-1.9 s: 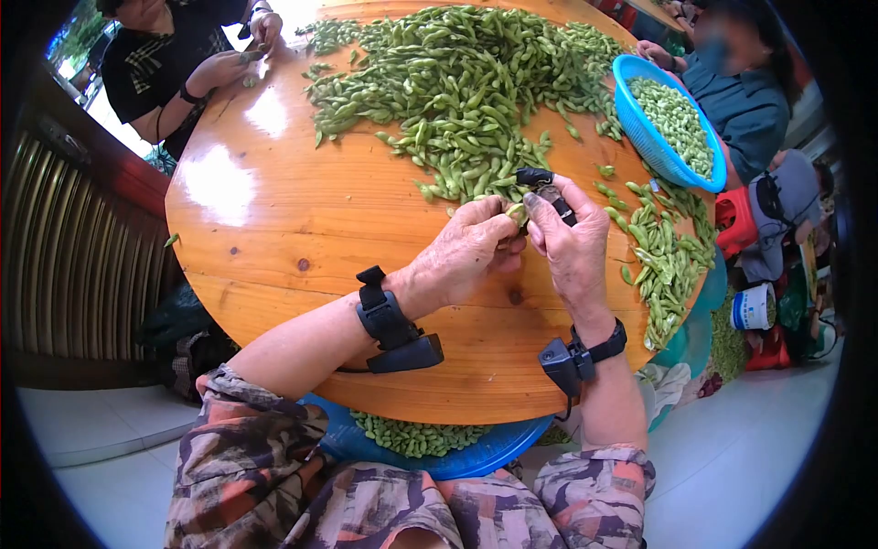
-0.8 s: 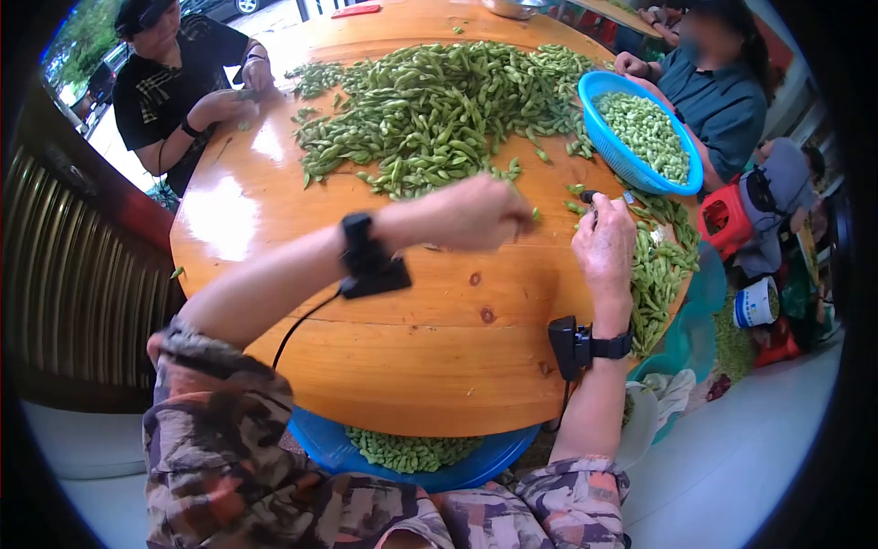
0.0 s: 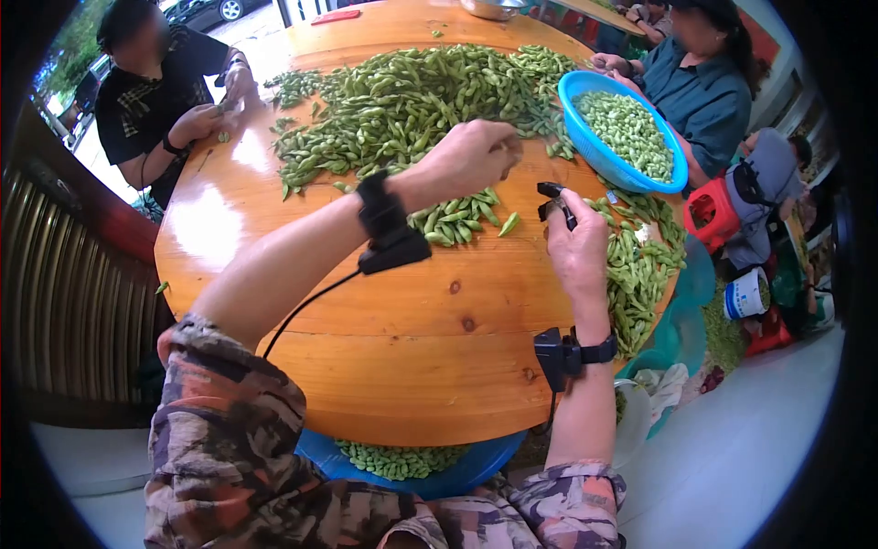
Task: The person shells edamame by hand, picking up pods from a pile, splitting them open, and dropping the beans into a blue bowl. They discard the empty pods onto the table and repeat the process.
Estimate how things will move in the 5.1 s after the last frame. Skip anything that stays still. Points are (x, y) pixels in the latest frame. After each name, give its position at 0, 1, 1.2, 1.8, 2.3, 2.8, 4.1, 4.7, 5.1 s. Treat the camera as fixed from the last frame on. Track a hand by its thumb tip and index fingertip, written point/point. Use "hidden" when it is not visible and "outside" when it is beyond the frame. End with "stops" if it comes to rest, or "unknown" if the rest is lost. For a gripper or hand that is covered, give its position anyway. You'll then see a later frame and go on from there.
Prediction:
green edamame pod: (513, 148) (477, 217) (476, 220) (478, 234) (528, 208) (553, 209) hidden hidden hidden
green edamame pod: hidden hidden hidden hidden hidden hidden (473, 218) (471, 227) (463, 234)
left hand: (509, 153)/(508, 158) (474, 220)/(470, 228) (472, 221)/(468, 233) (475, 231)/(458, 248) (450, 210)/(466, 222) (426, 149)/(434, 147) (456, 220)/(458, 240) (464, 240)/(443, 240) (451, 253)/(436, 255)
right hand: (557, 209)/(556, 191) (489, 226)/(474, 212) (489, 228)/(473, 214) (487, 244)/(475, 231) (541, 217)/(536, 196) (563, 223)/(570, 200) (480, 234)/(468, 228) (477, 242)/(464, 242) (474, 250)/(461, 249)

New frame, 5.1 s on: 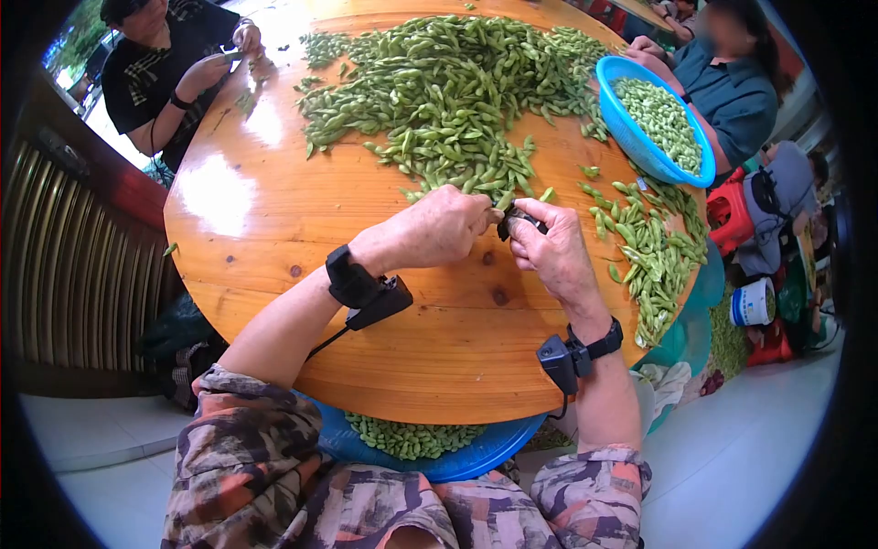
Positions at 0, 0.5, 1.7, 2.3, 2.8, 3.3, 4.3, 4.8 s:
green edamame pod: (503, 203) (505, 201) (592, 172) stops
green edamame pod: hidden hidden hidden (514, 196) (514, 191) (516, 189) (508, 206) (496, 208)
left hand: (489, 222)/(472, 223) (491, 197)/(494, 231) (522, 150)/(522, 147) (506, 201)/(507, 205) (501, 198)/(501, 207) (500, 205)/(495, 215) (499, 211)/(488, 228) (488, 214)/(494, 223)
right hand: (514, 220)/(500, 219) (515, 223)/(507, 216) (576, 202)/(574, 194) (537, 201)/(521, 190) (521, 212)/(503, 198) (520, 210)/(504, 199) (517, 221)/(501, 217) (510, 221)/(509, 208)

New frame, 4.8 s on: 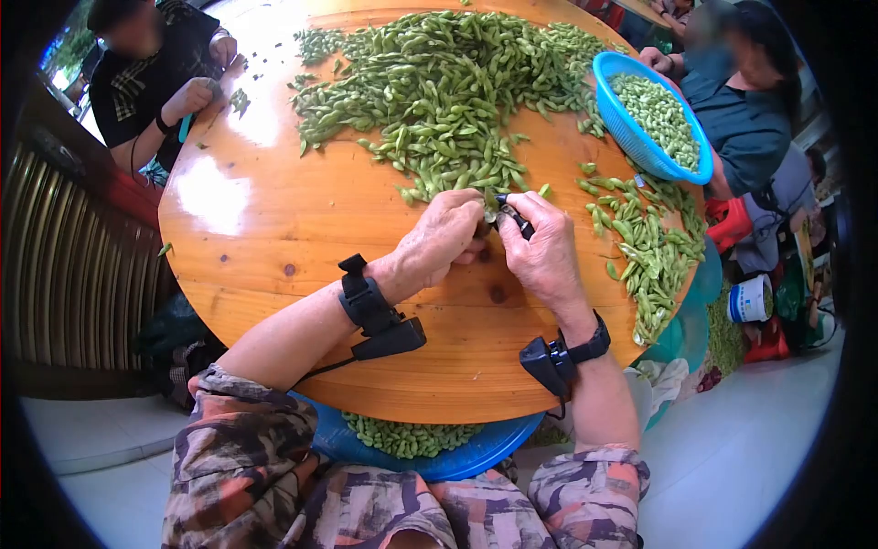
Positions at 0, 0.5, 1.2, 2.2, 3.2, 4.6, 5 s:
green edamame pod: (543, 191) (543, 191) (523, 186) (508, 194) (535, 196) hidden hidden
green edamame pod: (491, 205) (586, 181) (588, 175) (588, 175) hidden hidden hidden
left hand: (483, 211)/(490, 220) (504, 329)/(523, 335) (519, 165)/(520, 162) (499, 200)/(498, 204) (492, 200)/(506, 204) (500, 207)/(495, 207) (510, 207)/(503, 215)
right hand: (506, 218)/(505, 205) (598, 197)/(602, 187) (594, 195)/(602, 189) (525, 203)/(506, 189) (553, 196)/(544, 182) (523, 203)/(505, 190) (518, 209)/(499, 199)

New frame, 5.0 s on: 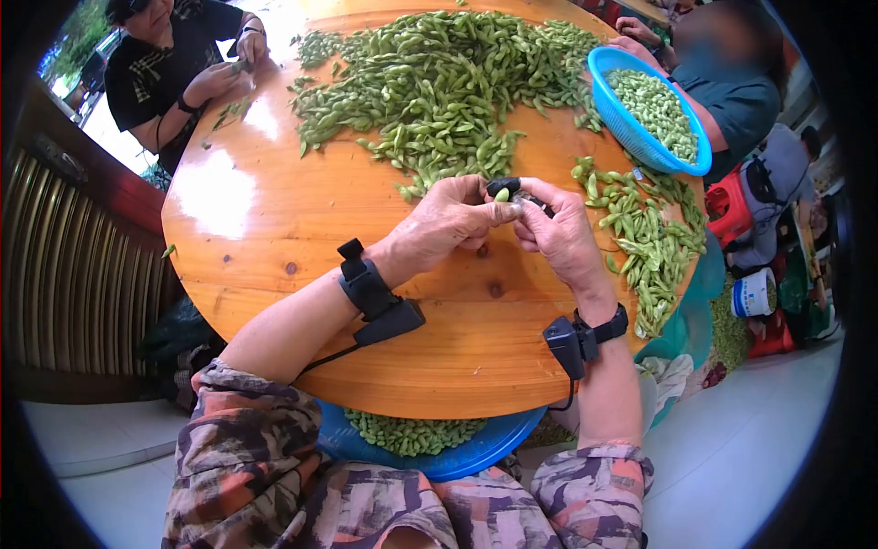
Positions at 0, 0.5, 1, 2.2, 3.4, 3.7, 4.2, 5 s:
green edamame pod: (502, 196) (494, 197) (489, 180) (493, 199) (576, 188) hidden hidden hidden
left hand: (507, 201)/(500, 208) (495, 185)/(502, 204) (489, 181)/(489, 190) (486, 205)/(503, 202) (458, 377)/(469, 380) (499, 189)/(500, 184) (506, 174)/(501, 194) (497, 191)/(488, 197)
right hand: (515, 203)/(496, 193) (513, 201)/(506, 189) (498, 201)/(498, 180) (511, 205)/(514, 172) (589, 181)/(596, 173) (581, 186)/(581, 165) (533, 187)/(517, 183) (520, 192)/(505, 185)

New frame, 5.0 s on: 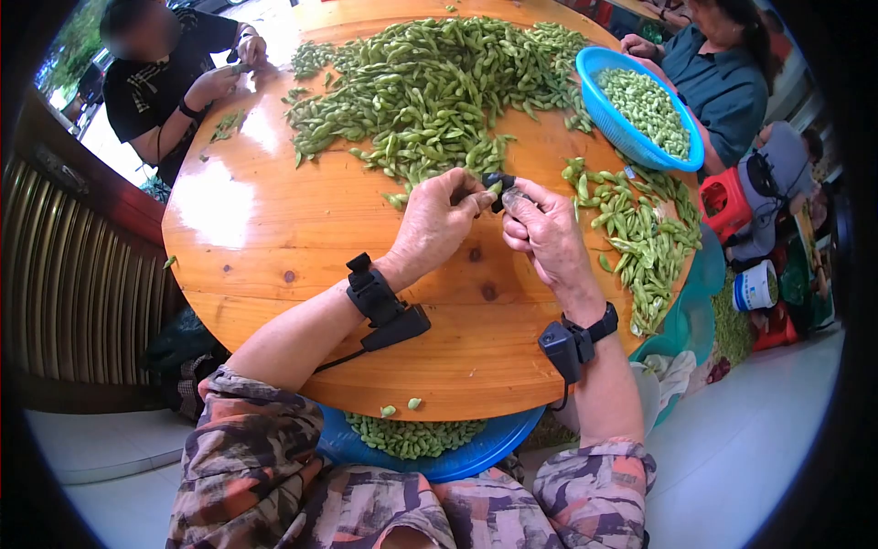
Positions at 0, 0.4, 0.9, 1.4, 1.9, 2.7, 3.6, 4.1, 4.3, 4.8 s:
green edamame pod: (494, 191) (493, 186) (496, 194) (483, 208) (488, 190) hidden hidden hidden hidden hidden
green edamame pod: hidden hidden hidden hidden hidden (493, 170) (500, 197) (492, 191) (486, 196) (485, 196)
left hand: (487, 195)/(478, 201) (484, 192)/(477, 199) (490, 187)/(490, 206) (477, 212)/(472, 229) (479, 203)/(490, 196) (489, 179)/(489, 186) (485, 188)/(490, 204) (489, 201)/(477, 215) (480, 195)/(480, 224) (484, 199)/(490, 215)
right hand: (509, 195)/(493, 189) (512, 197)/(495, 189) (511, 199)/(493, 189) (501, 214)/(495, 198) (521, 200)/(512, 183) (527, 194)/(514, 178) (520, 202)/(498, 189) (503, 202)/(490, 198) (500, 206)/(487, 200) (498, 210)/(495, 191)

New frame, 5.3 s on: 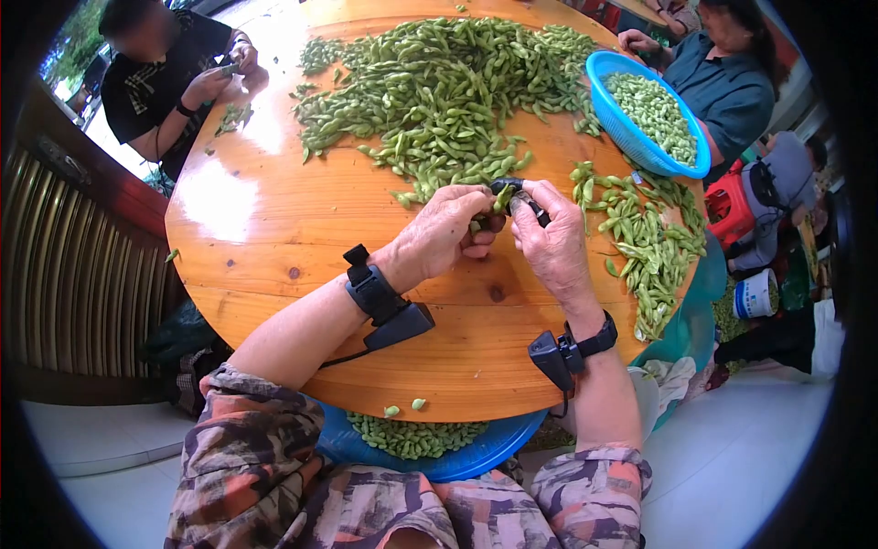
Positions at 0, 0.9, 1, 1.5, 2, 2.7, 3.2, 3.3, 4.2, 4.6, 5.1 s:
green edamame pod: (502, 198) (509, 199) (544, 185) (510, 193) (567, 189) (568, 189) hidden hidden hidden hidden hidden
green edamame pod: hidden hidden hidden hidden hidden (530, 160) (521, 181) (510, 185) (515, 199) (507, 196) (489, 199)
handful of shelled beans: (475, 225) (480, 225) (482, 227) (492, 222) (502, 217) hidden hidden hidden hidden hidden hidden
left hand: (488, 205)/(497, 209) (487, 205)/(497, 207) (488, 209)/(507, 206) (506, 198)/(512, 208) (454, 141)/(530, 182) (522, 163)/(515, 162) (511, 197)/(509, 197) (502, 204)/(500, 206) (501, 209)/(492, 215) (500, 209)/(476, 209) (478, 194)/(487, 207)
right hand: (517, 207)/(508, 195) (532, 199)/(527, 186) (562, 188)/(560, 177) (527, 205)/(517, 194) (589, 189)/(594, 165) (584, 190)/(583, 172) (535, 197)/(521, 188) (524, 202)/(507, 194) (528, 211)/(508, 197) (511, 213)/(494, 206) (502, 212)/(500, 201)

